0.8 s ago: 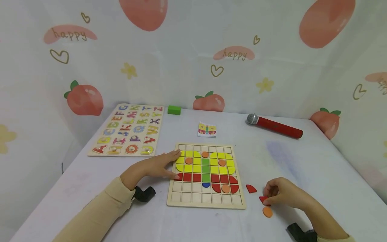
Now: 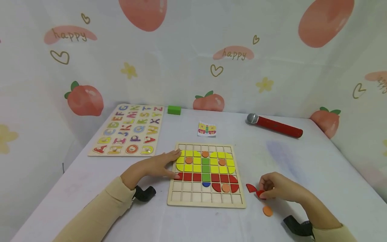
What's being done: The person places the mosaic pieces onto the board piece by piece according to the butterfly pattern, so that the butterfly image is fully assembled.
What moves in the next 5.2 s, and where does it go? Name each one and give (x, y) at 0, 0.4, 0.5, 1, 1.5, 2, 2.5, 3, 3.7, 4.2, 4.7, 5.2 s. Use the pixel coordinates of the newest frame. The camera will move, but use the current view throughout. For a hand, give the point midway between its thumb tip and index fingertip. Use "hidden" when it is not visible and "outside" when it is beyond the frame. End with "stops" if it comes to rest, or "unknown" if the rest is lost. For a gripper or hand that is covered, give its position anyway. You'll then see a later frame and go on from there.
red quarter-circle mosaic piece: (261, 194) (238, 181) (232, 178) (199, 184) (196, 186) stops
orange round mosaic piece: (267, 211) (267, 211) (267, 211) (267, 211) (267, 211) (267, 211) (267, 211) (267, 211) (258, 202) (230, 189) (200, 180) (188, 178)
right hand: (258, 196) (235, 183) (227, 181) (198, 183) (196, 185) (203, 185) (243, 192) (264, 208) (255, 205) (227, 190) (197, 180) (186, 178)

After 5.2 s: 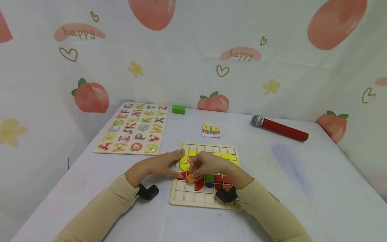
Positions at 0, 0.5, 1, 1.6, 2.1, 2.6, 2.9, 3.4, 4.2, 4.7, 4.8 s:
orange round mosaic piece: (191, 178) (190, 186) stops
red quarter-circle mosaic piece: (254, 191) (254, 191) (254, 191) (254, 191) (254, 190) (238, 180) (221, 174) (187, 178) (182, 184) stops
right hand: (189, 178) (188, 183) (205, 179) (246, 186) (250, 191) (235, 180) (217, 175) (185, 177) (180, 183) (179, 187) (179, 188)

